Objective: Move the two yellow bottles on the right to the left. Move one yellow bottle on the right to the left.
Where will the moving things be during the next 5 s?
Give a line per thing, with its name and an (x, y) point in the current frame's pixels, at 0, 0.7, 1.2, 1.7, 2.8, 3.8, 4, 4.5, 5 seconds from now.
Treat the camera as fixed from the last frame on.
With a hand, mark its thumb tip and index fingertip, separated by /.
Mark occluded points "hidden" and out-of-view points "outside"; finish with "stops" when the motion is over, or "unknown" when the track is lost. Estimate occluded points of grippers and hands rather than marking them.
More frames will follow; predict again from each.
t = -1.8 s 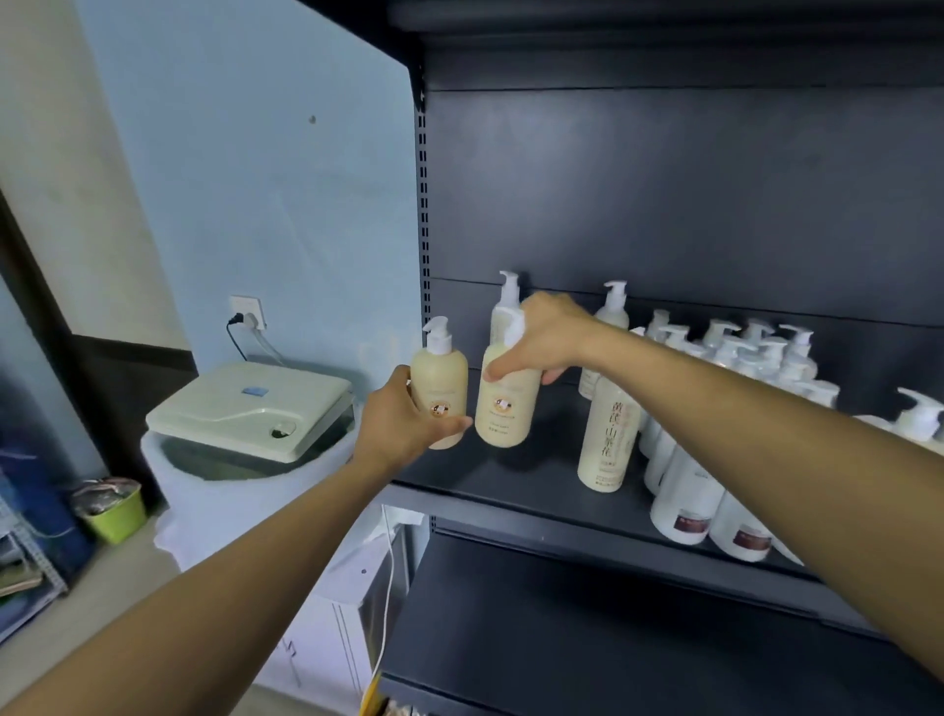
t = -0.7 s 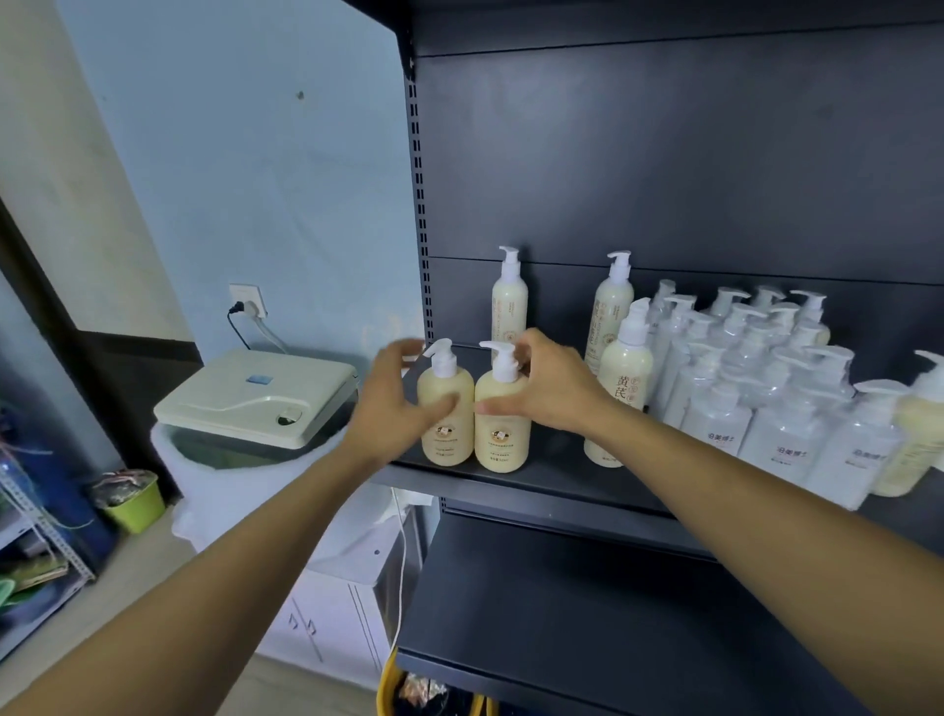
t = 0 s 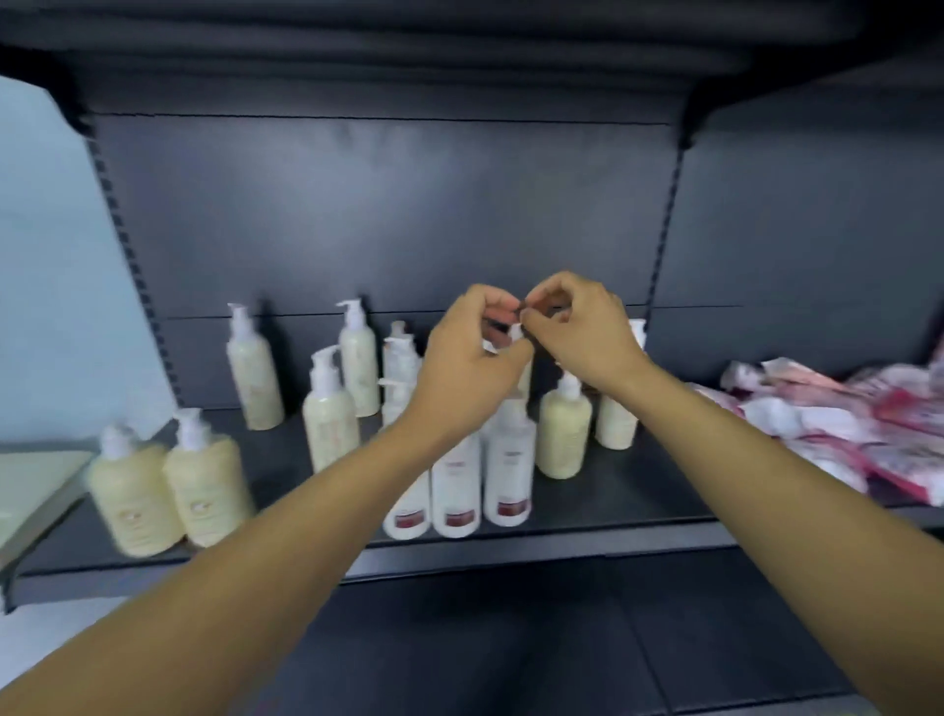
short yellow pump bottle: (563, 430) (573, 417) (577, 432) (622, 373) (39, 316) (154, 424) stops
short yellow pump bottle: (521, 372) (521, 372) (518, 368) (546, 306) (176, 324) (209, 416) (212, 418) (220, 419) (230, 424)
left hand: (524, 343)/(518, 311) (577, 451)/(535, 396) (594, 468)/(556, 406) (652, 416)/(602, 367) (58, 324)/(28, 309) (163, 423)/(179, 405) (151, 414)/(173, 405) (123, 405)/(157, 406) (90, 326)/(110, 323)
right hand: (526, 316)/(529, 310) (571, 339)/(567, 348) (507, 368)/(525, 354) (527, 310)/(543, 292) (147, 320)/(184, 286) (192, 421)/(216, 410) (201, 415)/(223, 411) (204, 412)/(227, 412) (184, 313)/(197, 315)

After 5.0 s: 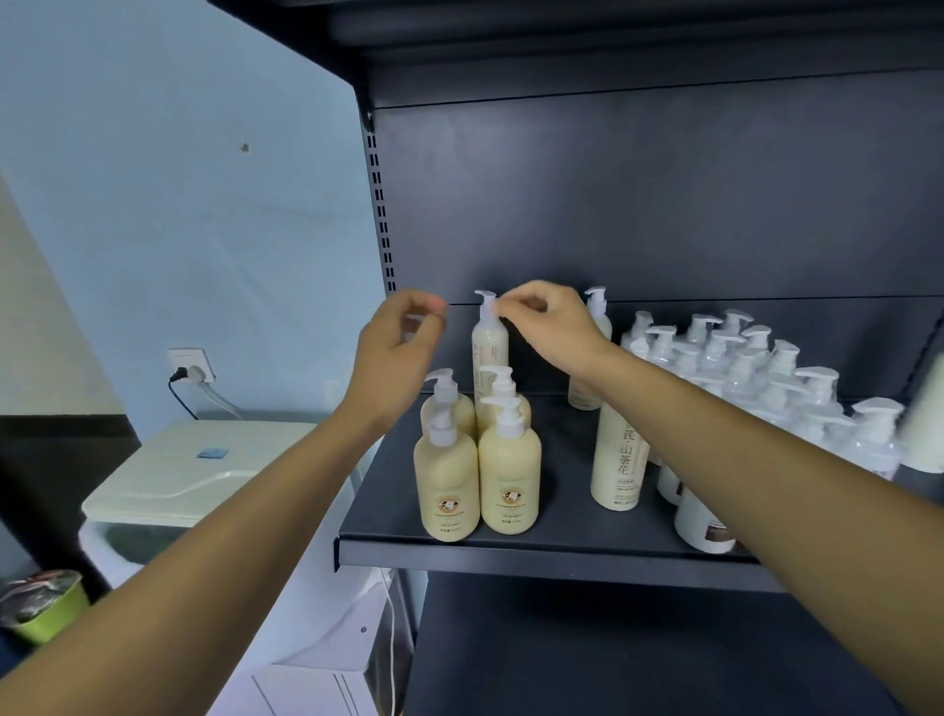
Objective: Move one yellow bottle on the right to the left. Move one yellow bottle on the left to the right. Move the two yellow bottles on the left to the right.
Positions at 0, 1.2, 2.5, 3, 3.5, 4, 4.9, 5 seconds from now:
tall cream pump bottle: (926, 421) (939, 404) outside outside outside outside outside outside
tall cream pump bottle: (621, 443) (621, 443) (621, 443) (617, 434) (701, 374) outside (904, 452) (904, 452)
left hand: (432, 314)/(445, 311) outside/(937, 388) (668, 447)/(623, 417) (658, 460)/(607, 425) (767, 411)/(700, 362) outside outside/(924, 437) outside/(924, 439)
right hand: (497, 302)/(497, 304) outside outside (894, 498)/(925, 444) (889, 487)/(912, 444) outside outside outside

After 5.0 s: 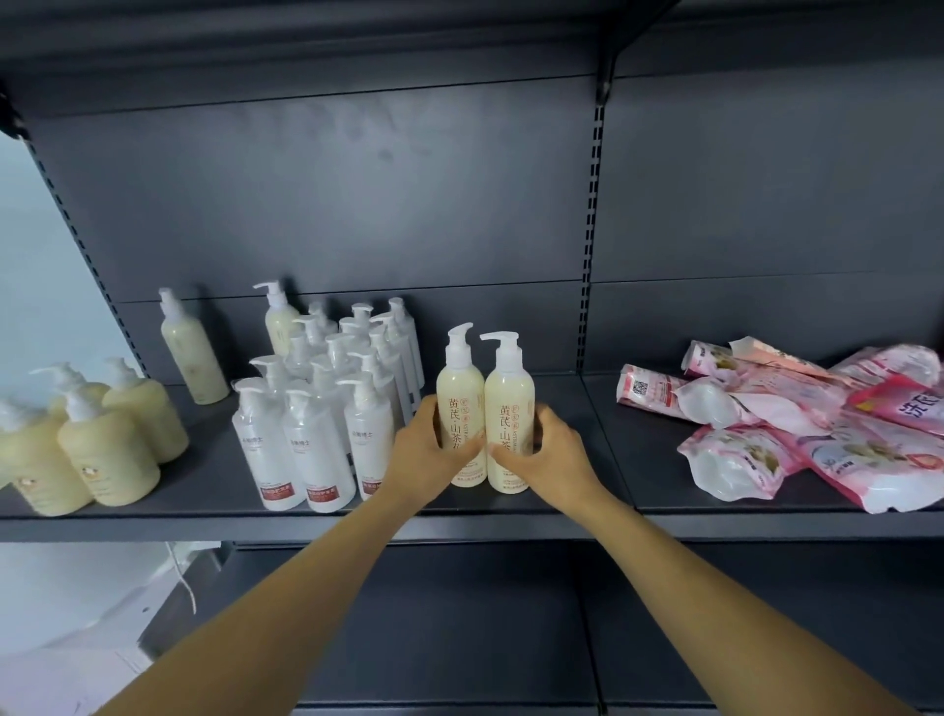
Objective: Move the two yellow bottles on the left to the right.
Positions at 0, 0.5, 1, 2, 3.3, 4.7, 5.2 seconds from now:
tall cream pump bottle: (192, 353) (192, 353) (192, 353) (183, 351) (286, 205) (460, 350) (458, 350)
tall cream pump bottle: (282, 326) (282, 326) (276, 330) (264, 339) (372, 212) (502, 350) (500, 348)
left hand: (486, 437)/(455, 403) (469, 413)/(442, 364) (306, 299)/(285, 255) (183, 341)/(176, 322) (295, 181)/(283, 171) (480, 362)/(471, 349) (454, 353)/(464, 351)
right hand: (490, 451)/(515, 414) (492, 434)/(527, 396) (366, 321)/(399, 278) (241, 322)/(266, 300) (355, 192)/(382, 164) (508, 364)/(496, 345) (505, 351)/(501, 340)

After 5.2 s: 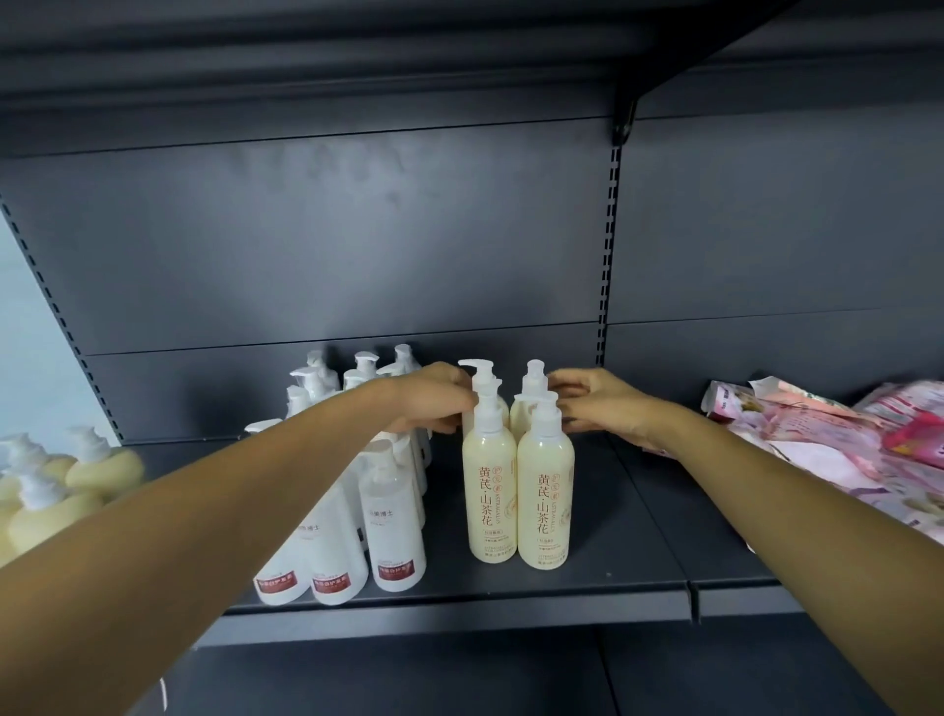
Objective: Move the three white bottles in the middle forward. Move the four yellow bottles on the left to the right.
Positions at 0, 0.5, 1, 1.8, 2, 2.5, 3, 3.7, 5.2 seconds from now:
short yellow pump bottle: (47, 517) (47, 517) (47, 517) (47, 517) (47, 517) (47, 517) (47, 517) (47, 517) outside
left hand: (477, 410)/(486, 406) (468, 430)/(461, 394) (503, 479)/(483, 429) (494, 482)/(487, 429) (499, 478)/(486, 423) (466, 446)/(446, 391) (241, 423)/(248, 393) outside (9, 567)/outside
right hand: (536, 407)/(527, 394) (574, 368)/(571, 369) (538, 498)/(559, 448) (534, 491)/(552, 443) (531, 490)/(555, 440) (521, 450)/(550, 391) (347, 433)/(369, 389) (38, 598)/(90, 539) (12, 581)/(118, 533)

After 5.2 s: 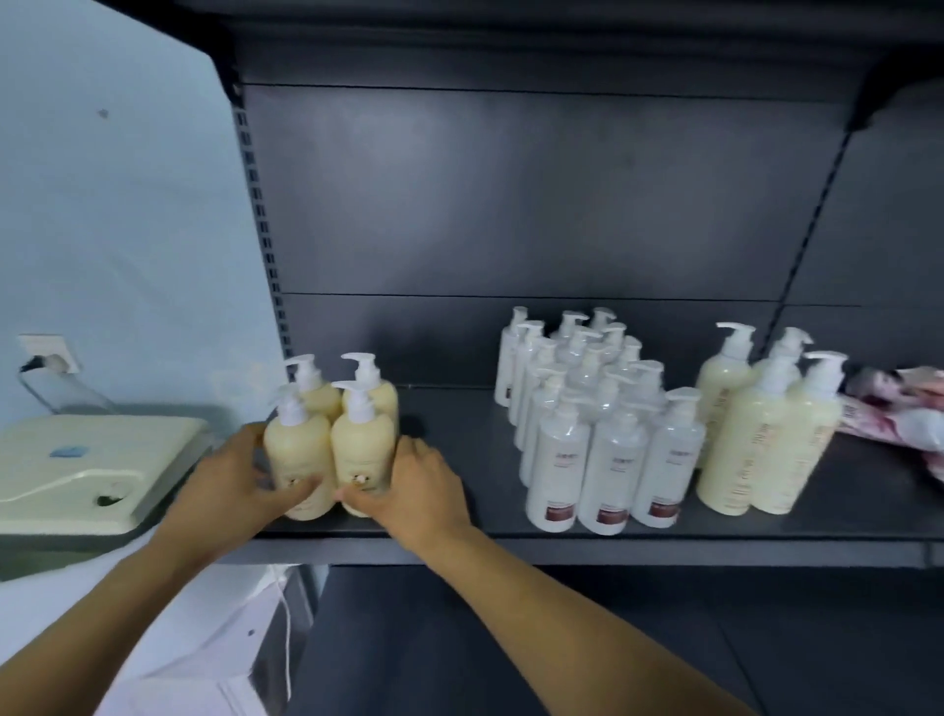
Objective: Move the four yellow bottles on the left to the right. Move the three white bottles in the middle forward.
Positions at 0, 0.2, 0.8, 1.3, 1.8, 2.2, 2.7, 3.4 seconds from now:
left hand: (316, 480)/(283, 439) (305, 428)/(273, 391) (543, 420)/(530, 393) (595, 497)/(550, 458) (608, 501)/(560, 474) (604, 500)/(557, 461) (637, 511)/(554, 444) (634, 512)/(552, 445)
right hand: (334, 491)/(392, 459) (362, 499)/(415, 454) (604, 422)/(606, 390) (659, 488)/(697, 408) (632, 485)/(675, 424) (631, 487)/(675, 422) (618, 522)/(665, 446) (622, 514)/(673, 441)

